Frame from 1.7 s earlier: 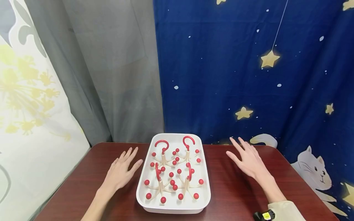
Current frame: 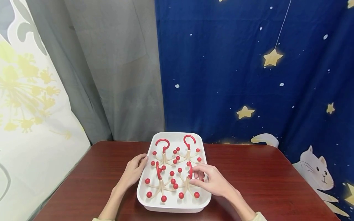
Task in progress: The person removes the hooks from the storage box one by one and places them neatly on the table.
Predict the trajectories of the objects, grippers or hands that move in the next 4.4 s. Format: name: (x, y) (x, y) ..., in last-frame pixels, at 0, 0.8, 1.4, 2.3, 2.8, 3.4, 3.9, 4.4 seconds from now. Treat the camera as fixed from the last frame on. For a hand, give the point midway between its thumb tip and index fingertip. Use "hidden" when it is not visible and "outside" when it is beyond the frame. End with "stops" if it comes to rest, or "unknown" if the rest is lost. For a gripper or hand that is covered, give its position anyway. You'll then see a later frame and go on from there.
cream and red multi-prong hook: (188, 183) (188, 181) (194, 169) (215, 155) (225, 151) (222, 150) stops
right hand: (187, 179) (187, 175) (194, 166) (216, 151) (228, 146) (225, 144) stops

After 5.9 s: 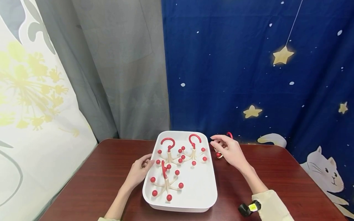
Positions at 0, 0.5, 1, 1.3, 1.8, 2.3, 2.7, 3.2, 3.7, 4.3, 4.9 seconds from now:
cream and red multi-prong hook: (166, 182) (166, 182) (166, 182) (166, 182) (166, 182) (167, 177) (173, 171) (193, 163) (212, 161) (228, 159) (242, 158)
right hand: (209, 141) (192, 152) (173, 165) (164, 171) (160, 177) (162, 172) (169, 167) (191, 157) (211, 154) (229, 152) (244, 151)

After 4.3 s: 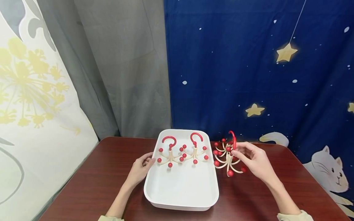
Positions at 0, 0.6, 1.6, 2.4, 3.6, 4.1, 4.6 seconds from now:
cream and red multi-prong hook: (230, 158) (244, 157) (261, 153) (264, 152) stops
right hand: (231, 151) (246, 150) (264, 145) (268, 145) (266, 138) (251, 136) (234, 135)

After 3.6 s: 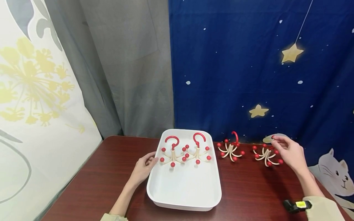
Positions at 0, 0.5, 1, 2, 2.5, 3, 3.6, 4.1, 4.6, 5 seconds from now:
cream and red multi-prong hook: (198, 150) (198, 150) (198, 150) (198, 150) (198, 150) (197, 150) (199, 147) (203, 146) (210, 147) (218, 149)
right hand: (270, 140) (254, 137) (237, 136) (209, 138) (202, 138) (199, 141) (201, 139) (205, 138) (213, 138) (223, 140)

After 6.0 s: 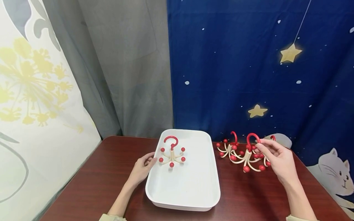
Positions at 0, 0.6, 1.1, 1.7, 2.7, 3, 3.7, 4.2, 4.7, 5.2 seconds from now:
cream and red multi-prong hook: (248, 155) (266, 164) (279, 172) (283, 179) stops
right hand: (255, 144) (275, 152) (289, 160) (292, 167) (296, 172) (297, 169) (288, 153) (262, 148) (236, 144) (214, 139)

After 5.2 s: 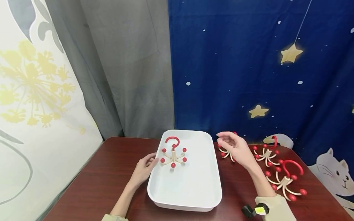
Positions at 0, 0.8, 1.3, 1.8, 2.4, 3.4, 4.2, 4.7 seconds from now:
cream and red multi-prong hook: (174, 153) (174, 153) (174, 153) (174, 153) (173, 153) (180, 144) (203, 141) (220, 144)
right hand: (215, 139) (192, 130) (180, 131) (175, 136) (173, 143) (182, 134) (207, 131) (225, 134)

